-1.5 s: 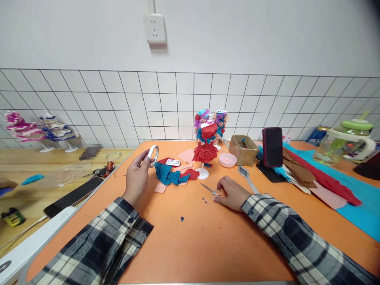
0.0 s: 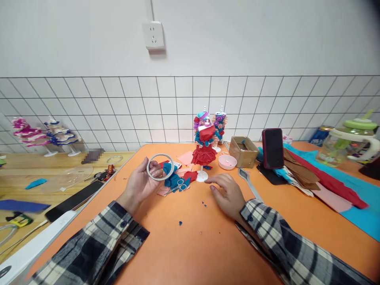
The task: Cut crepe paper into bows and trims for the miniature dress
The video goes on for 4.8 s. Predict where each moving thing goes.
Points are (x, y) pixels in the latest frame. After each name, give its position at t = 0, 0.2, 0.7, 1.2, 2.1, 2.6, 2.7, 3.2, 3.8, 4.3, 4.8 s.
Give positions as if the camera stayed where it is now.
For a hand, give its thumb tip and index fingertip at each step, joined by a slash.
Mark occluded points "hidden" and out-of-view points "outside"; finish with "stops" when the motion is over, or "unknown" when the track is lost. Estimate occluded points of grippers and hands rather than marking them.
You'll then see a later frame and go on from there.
white tape roll: (160, 167) (187, 183) (193, 190) (192, 189) (191, 193) (200, 199) (200, 197) (196, 192) (191, 193) (191, 195) (186, 183)
left hand: (147, 158)/(154, 166) (182, 179)/(186, 188) (200, 208)/(203, 203) (198, 206)/(196, 208) (200, 209)/(200, 208) (197, 207)/(205, 213) (196, 207)/(200, 217) (199, 206)/(197, 213) (197, 208)/(196, 211) (199, 210)/(195, 213) (182, 192)/(183, 199)
right hand: (214, 187)/(206, 184) (211, 183)/(207, 175) (202, 197)/(203, 182) (202, 197)/(204, 193) (203, 202)/(198, 197) (208, 195)/(203, 192) (210, 190)/(205, 189) (210, 185)/(207, 174) (205, 193)/(202, 191) (207, 195)/(205, 196) (232, 171)/(232, 174)

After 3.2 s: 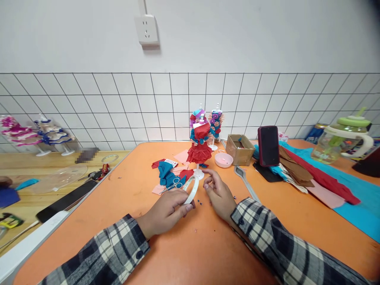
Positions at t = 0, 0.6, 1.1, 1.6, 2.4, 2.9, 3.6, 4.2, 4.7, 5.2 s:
white tape roll: (190, 191) (185, 191) (186, 193) (180, 181) (182, 189) (183, 193) (167, 176) (163, 182) stops
strip of white tape: hidden hidden hidden (204, 179) (202, 193) (201, 202) (229, 184) (211, 195) (204, 210) (204, 221)
left hand: (192, 204)/(192, 212) (192, 207)/(191, 210) (193, 208)/(189, 212) (176, 191)/(178, 198) (182, 200)/(180, 206) (188, 203)/(183, 209) (163, 177)/(164, 183) (164, 183)/(164, 179) (203, 189)/(201, 192) (202, 195)/(198, 197)
right hand: (205, 184)/(202, 173) (200, 192)/(197, 189) (202, 193)/(200, 195) (227, 169)/(227, 173) (202, 196)/(197, 175) (196, 203)/(196, 202) (209, 225)/(203, 232) (209, 186)/(211, 182) (202, 189)/(208, 186) (196, 202)/(200, 190)

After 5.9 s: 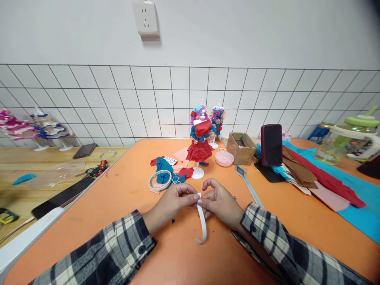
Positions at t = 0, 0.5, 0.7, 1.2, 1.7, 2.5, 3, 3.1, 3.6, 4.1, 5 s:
strip of white tape: (202, 221) (152, 164) (158, 169) (163, 176) (166, 178) (166, 180) (177, 192) (178, 194) (180, 198) (188, 207) (190, 207)
left hand: (202, 199)/(198, 201) (139, 156)/(140, 153) (143, 157)/(144, 156) (156, 163)/(159, 162) (161, 167)/(165, 165) (164, 168)/(163, 168) (174, 177)/(175, 178) (176, 179)/(177, 180) (181, 183)/(179, 184) (188, 193)/(188, 197) (191, 190)/(189, 193)
right hand: (195, 201)/(204, 192) (192, 232)/(194, 196) (175, 248)/(170, 213) (235, 217)/(225, 221) (238, 210)/(223, 201) (222, 191)/(213, 193) (246, 144)/(242, 133) (245, 145)/(244, 136) (247, 149)/(243, 145) (191, 193)/(190, 194) (193, 193)/(196, 180)

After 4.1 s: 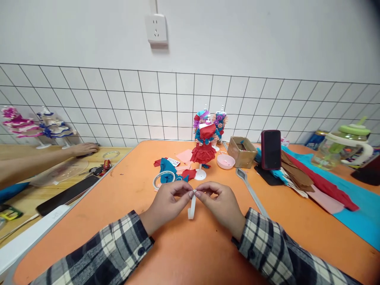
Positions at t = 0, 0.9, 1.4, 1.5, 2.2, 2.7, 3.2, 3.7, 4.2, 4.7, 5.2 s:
strip of white tape: (193, 206) (196, 205) (197, 211) (195, 210) (198, 202) (199, 205) (196, 204) (198, 207) (195, 218) (201, 206) (202, 207)
left hand: (193, 193)/(193, 196) (197, 189)/(195, 192) (199, 195)/(198, 195) (198, 193)/(197, 193) (196, 193)/(197, 189) (196, 194)/(195, 202) (195, 197)/(195, 204) (199, 201)/(199, 209) (199, 200)/(199, 206) (197, 187)/(199, 204) (197, 190)/(196, 195)
right hand: (197, 192)/(195, 193) (198, 192)/(201, 180) (200, 201)/(198, 201) (200, 202)/(197, 203) (201, 193)/(204, 190) (203, 198)/(209, 184) (198, 196)/(198, 194) (203, 203)/(201, 204) (204, 206)/(199, 208) (202, 197)/(205, 201) (198, 198)/(200, 201)

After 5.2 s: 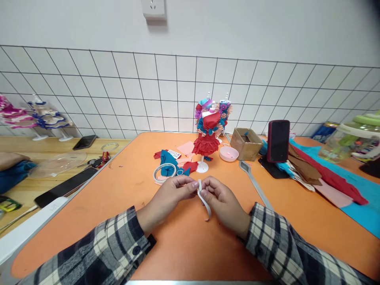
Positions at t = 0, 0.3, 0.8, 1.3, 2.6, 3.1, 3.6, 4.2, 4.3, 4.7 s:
strip of white tape: (204, 200) (203, 195) (199, 186) (197, 196) (197, 182) (198, 186) (199, 184) (203, 178) (201, 180) (199, 187)
left hand: (199, 183)/(198, 188) (196, 179)/(193, 182) (195, 179)/(194, 184) (202, 192)/(200, 199) (199, 188)/(199, 185) (200, 188)/(200, 185) (201, 191)/(202, 188) (194, 186)/(197, 180) (198, 190)/(201, 181) (200, 189)/(200, 185)
right hand: (200, 192)/(202, 195) (200, 186)/(202, 190) (201, 188)/(200, 188) (201, 191)/(201, 193) (206, 189)/(200, 184) (201, 186)/(200, 185) (201, 187)/(202, 190) (204, 183)/(205, 187) (203, 184)/(204, 187) (202, 188)/(201, 191)

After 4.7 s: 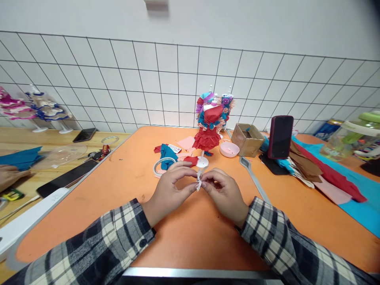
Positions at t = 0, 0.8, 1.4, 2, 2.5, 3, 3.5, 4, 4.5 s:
strip of white tape: (199, 180) (206, 179) (206, 184) (209, 199) (206, 183) (201, 182) (205, 173) (204, 181) (208, 187)
left hand: (199, 183)/(200, 179) (199, 184)/(203, 183) (198, 188)/(202, 187) (201, 193)/(204, 193) (202, 189)/(205, 175) (202, 189)/(204, 182) (193, 179)/(204, 171) (187, 176)/(200, 159) (188, 183)/(210, 184)
right hand: (202, 182)/(200, 185) (221, 166)/(219, 168) (216, 167)/(219, 172) (205, 183)/(205, 185) (214, 169)/(215, 174) (218, 170)/(215, 165) (216, 170)/(220, 167) (220, 163)/(224, 152) (211, 170)/(201, 169)

